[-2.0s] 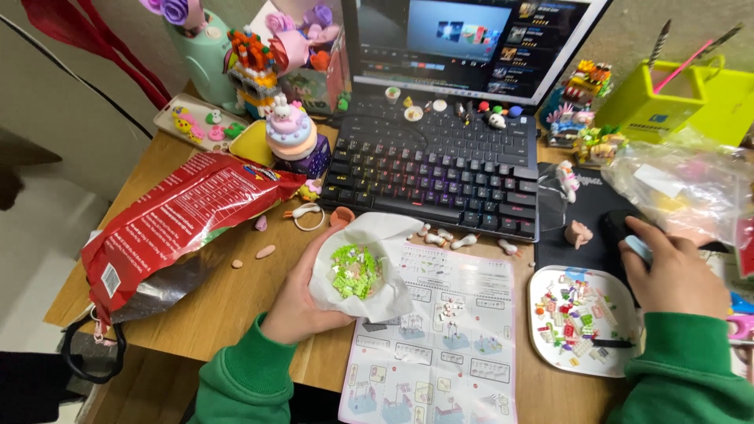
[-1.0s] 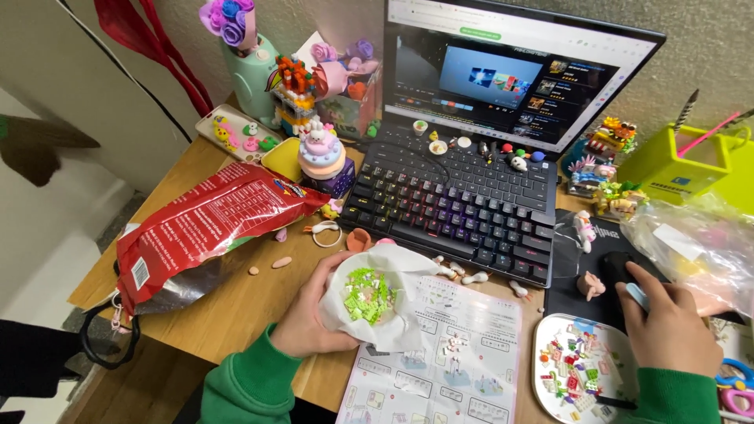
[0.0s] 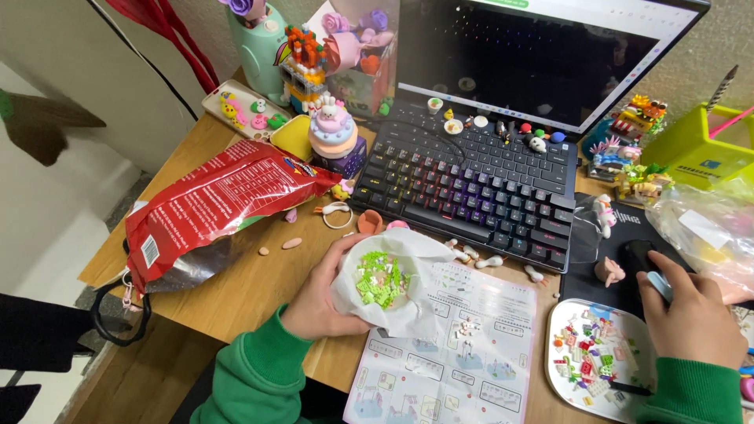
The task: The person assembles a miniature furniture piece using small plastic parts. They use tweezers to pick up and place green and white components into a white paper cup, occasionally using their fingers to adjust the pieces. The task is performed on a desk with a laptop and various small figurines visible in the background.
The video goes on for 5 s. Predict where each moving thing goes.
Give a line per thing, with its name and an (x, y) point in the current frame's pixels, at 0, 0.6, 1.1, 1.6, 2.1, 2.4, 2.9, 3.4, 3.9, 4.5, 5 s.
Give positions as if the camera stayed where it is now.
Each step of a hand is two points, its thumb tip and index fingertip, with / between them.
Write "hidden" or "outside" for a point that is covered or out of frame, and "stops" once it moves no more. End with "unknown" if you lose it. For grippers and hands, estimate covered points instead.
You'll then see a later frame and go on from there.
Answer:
white paper-lined cup of small bricks: (385, 280) (385, 281) (386, 281) (384, 289) (380, 294) (377, 296) (378, 297) (378, 296) (377, 297) (381, 308) (381, 309)
left hand: (378, 325)/(367, 237) (379, 326)/(368, 239) (379, 326)/(368, 238) (380, 336)/(368, 243) (372, 341)/(365, 243) (371, 343)/(363, 246) (370, 344)/(364, 247) (368, 342)/(363, 247) (370, 343)/(362, 247) (371, 354)/(370, 257) (371, 355)/(370, 258)

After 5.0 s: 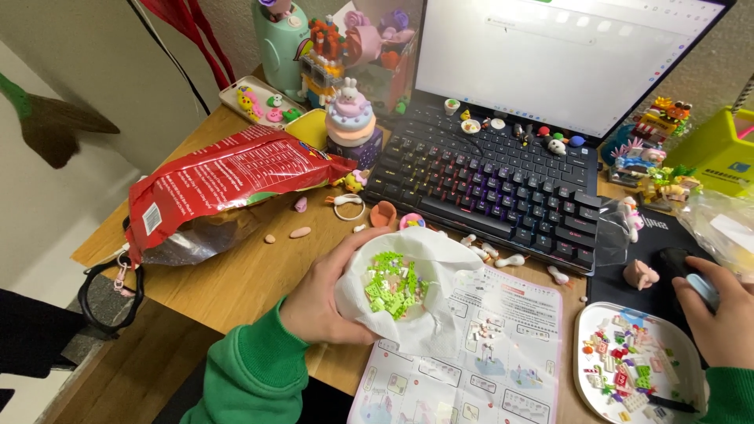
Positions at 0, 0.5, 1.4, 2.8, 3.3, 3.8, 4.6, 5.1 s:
white paper-lined cup of small bricks: (398, 286) (398, 290) (399, 285) (400, 287) (401, 293) (402, 295) (409, 306) (368, 269)
light blue tweezers: (703, 291) (701, 287) (720, 294) hidden hidden (604, 332) (508, 332) (635, 335)
black computer mouse: (680, 267) (681, 265) (696, 277) (700, 290) stops
left hand: (386, 337)/(388, 231) (383, 339)/(389, 235) (385, 334)/(387, 234) (388, 337)/(388, 234) (390, 341)/(394, 238) (387, 344)/(398, 240) (387, 356)/(405, 254) (362, 319)/(348, 225)
right hand: (678, 281)/(690, 261) (675, 277)/(691, 257) (698, 282)/(713, 270) unknown

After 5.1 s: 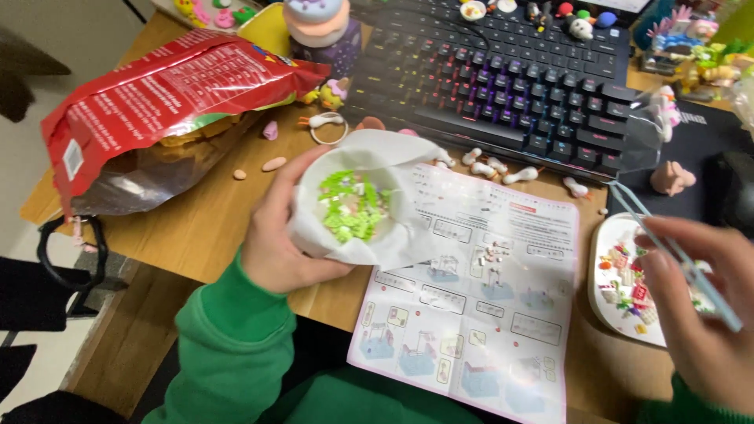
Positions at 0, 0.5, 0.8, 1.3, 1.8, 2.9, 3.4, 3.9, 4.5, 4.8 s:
white paper-lined cup of small bricks: (355, 203) (332, 210) (331, 213) (336, 222) (426, 269) (425, 279) (417, 284) (412, 284) (416, 280) (417, 273)
light blue tweezers: (676, 253) (744, 403) (729, 373) (730, 371) (718, 390) hidden hidden hidden hidden hidden
tiny white brick: hidden hidden hidden hidden hidden hidden hidden (391, 286) (394, 285) (403, 277)
left hand: (354, 261)/(325, 151) (336, 263)/(296, 163) (335, 265)/(295, 166) (336, 277)/(302, 171) (406, 327)/(409, 209) (407, 342)/(414, 224) (402, 342)/(414, 229) (405, 338)/(408, 226) (402, 329)/(407, 225) (401, 332)/(404, 218)
right hand: (648, 256)/(653, 229) (719, 420)/(736, 404) (707, 391)/(719, 361) (717, 393)/(719, 406) (674, 352)/(674, 323) (463, 304)/(449, 279) (410, 296)/(416, 288) (403, 299)/(407, 291) (400, 294)/(408, 287) (403, 289)/(416, 278)

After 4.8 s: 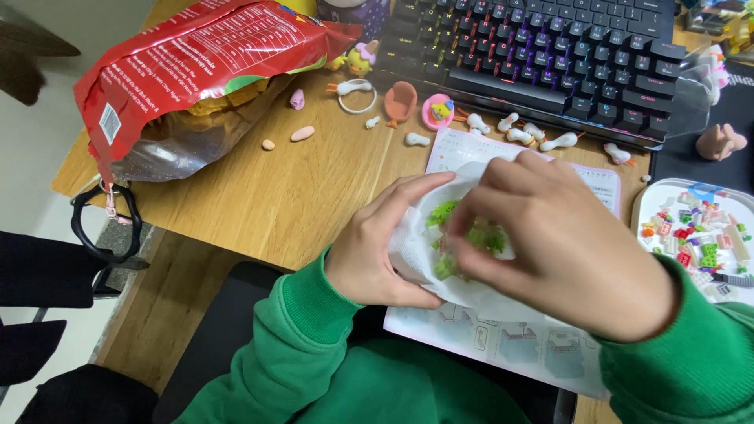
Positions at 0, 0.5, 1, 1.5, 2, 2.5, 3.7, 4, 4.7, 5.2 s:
white paper-lined cup of small bricks: (459, 236) (456, 215) (453, 211) (445, 216) (450, 215) (448, 215) (450, 220) stops
tiny white brick: (447, 239) (546, 204) (524, 217) hidden hidden hidden hidden hidden hidden hidden
left hand: (442, 296)/(447, 178) (455, 274)/(432, 163) (445, 267)/(428, 159) (442, 267)/(433, 160) (451, 270)/(433, 160) (447, 271)/(431, 161) stops
right hand: (448, 250)/(459, 240) (553, 215)/(556, 206) (532, 230)/(534, 217) (451, 242)/(425, 196) (481, 244)/(466, 231) (467, 238)/(450, 215) (498, 226)/(461, 198) (502, 236)/(481, 228) (502, 214)/(479, 205) (514, 215)/(490, 217)

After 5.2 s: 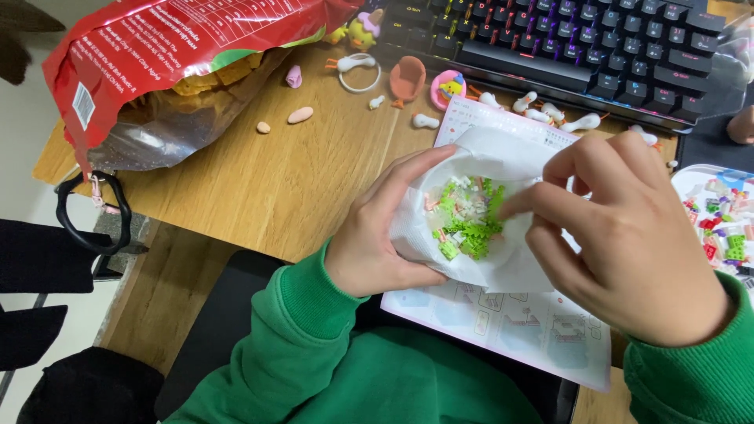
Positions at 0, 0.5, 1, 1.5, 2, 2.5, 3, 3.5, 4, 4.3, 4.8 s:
white paper-lined cup of small bricks: (464, 214) (466, 217) (465, 220) (467, 222) (465, 219) (466, 218) (465, 218) (464, 217) (412, 165) (373, 143) (396, 166)
tiny white brick: hidden hidden (477, 208) (486, 187) hidden hidden hidden hidden hidden hidden hidden
tiny white brick: hidden hidden hidden hidden hidden hidden hidden (468, 223) (596, 189) (597, 204) (587, 207)
left hand: (462, 271)/(447, 153) (461, 270)/(453, 154) (459, 275)/(453, 156) (460, 276)/(451, 155) (465, 274)/(452, 155) (464, 277)/(451, 155) (461, 271)/(455, 157) (446, 268)/(458, 156) (421, 228)/(370, 114) (388, 200)/(325, 98) (402, 227)/(353, 111)
right hand: (535, 208)/(509, 209) (490, 217)/(490, 201) (481, 217)/(483, 200) (518, 185)/(492, 175) (508, 254)/(475, 259) (541, 220)/(492, 226) (493, 235)/(505, 227) (476, 225)/(477, 222) (609, 188)/(612, 192) (605, 216)/(608, 191) (593, 219)/(604, 188)

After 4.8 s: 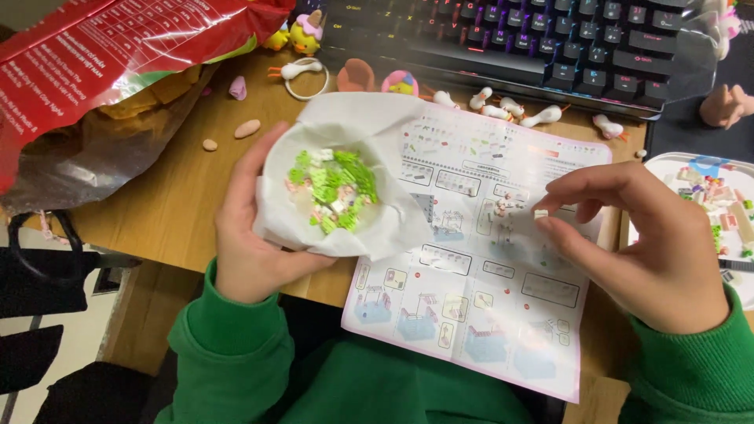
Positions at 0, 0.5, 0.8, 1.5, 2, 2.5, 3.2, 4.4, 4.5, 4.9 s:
white paper-lined cup of small bricks: (333, 185) (407, 239) (401, 234) (399, 237) (400, 234) (400, 236) (399, 237) (365, 205) stops
left hand: (345, 249)/(282, 131) (403, 298)/(386, 171) (401, 293)/(381, 167) (397, 294)/(380, 169) (399, 298)/(382, 169) (396, 298)/(382, 171) (394, 290)/(384, 176) (372, 266)/(334, 148) stops
right hand: (547, 227)/(557, 193) (452, 226)/(420, 191) (452, 238)/(430, 231) (437, 230)/(420, 218) (438, 255)/(421, 244) (442, 267)/(418, 248) (390, 267)/(398, 260) (409, 281)/(418, 253) (410, 271)/(425, 260) (414, 265)/(426, 251)

